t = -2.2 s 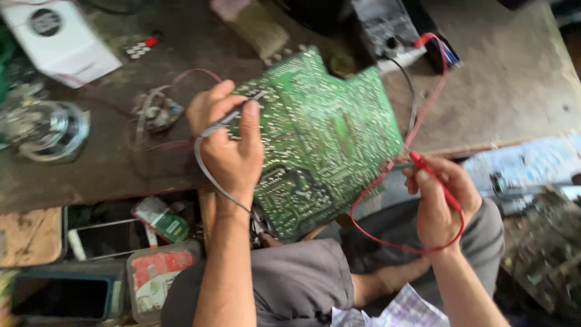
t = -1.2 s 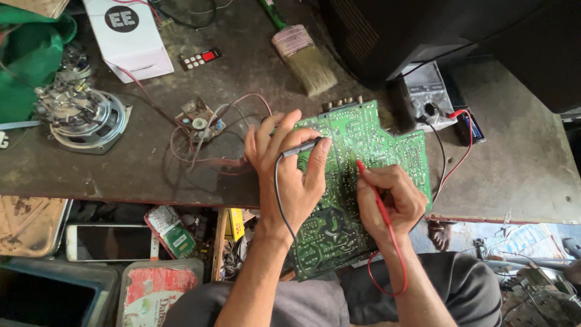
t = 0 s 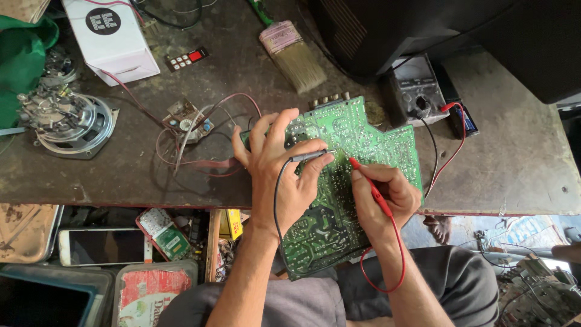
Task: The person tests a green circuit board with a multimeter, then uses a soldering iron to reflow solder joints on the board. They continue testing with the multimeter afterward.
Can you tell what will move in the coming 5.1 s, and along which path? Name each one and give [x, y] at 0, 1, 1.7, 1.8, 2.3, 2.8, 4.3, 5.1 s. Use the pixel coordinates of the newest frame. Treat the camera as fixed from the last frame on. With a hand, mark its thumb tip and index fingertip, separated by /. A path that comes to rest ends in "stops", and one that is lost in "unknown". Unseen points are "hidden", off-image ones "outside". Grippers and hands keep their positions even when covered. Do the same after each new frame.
black multimeter probe: [309, 155] [310, 155] [304, 151] [304, 151] [304, 152] [304, 154] [301, 137] [294, 135]
left hand: [333, 156]/[324, 151] [334, 157]/[325, 151] [331, 151]/[321, 148] [331, 152]/[321, 149] [331, 152]/[322, 150] [331, 153]/[322, 148] [333, 139]/[317, 142] [327, 138]/[312, 136]

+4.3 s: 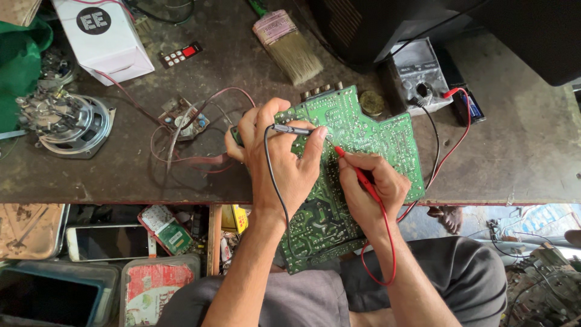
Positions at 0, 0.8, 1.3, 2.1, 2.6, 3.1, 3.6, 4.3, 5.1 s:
red multimeter probe: [360, 174] [367, 176] [362, 170] [351, 172] [349, 171] [357, 165] [353, 163] [347, 164] [355, 168]
black multimeter probe: [293, 130] [286, 128] [268, 132] [272, 135] [273, 136] [267, 133] [271, 135] [274, 138] [239, 126]
left hand: [326, 131]/[311, 134] [319, 130]/[305, 128] [295, 129]/[287, 126] [300, 129]/[293, 129] [301, 131]/[293, 130] [299, 130]/[292, 133] [301, 132]/[293, 135] [303, 136]/[295, 136] [268, 120]/[267, 118]
right hand: [344, 160]/[350, 158] [351, 160]/[356, 159] [347, 155]/[352, 153] [337, 157]/[340, 154] [337, 160]/[338, 156] [345, 156]/[348, 148] [339, 153]/[344, 144] [334, 155]/[337, 147] [340, 155]/[340, 148]

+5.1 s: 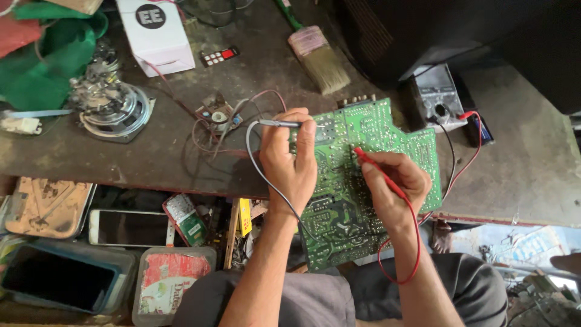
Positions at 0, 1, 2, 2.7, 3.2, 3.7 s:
red multimeter probe: [381, 174] [372, 167] [369, 170] [367, 178] [362, 169] [357, 175]
black multimeter probe: [281, 124] [292, 129] [291, 131] [299, 123] stops
left hand: [311, 120]/[307, 119] [316, 127]/[310, 125] [316, 129]/[311, 127] [328, 125]/[321, 125] stops
right hand: [367, 162]/[368, 155] [361, 155]/[364, 151] [355, 158]/[359, 154] [353, 167]/[355, 164] [348, 164]/[352, 153] [345, 167]/[346, 157]

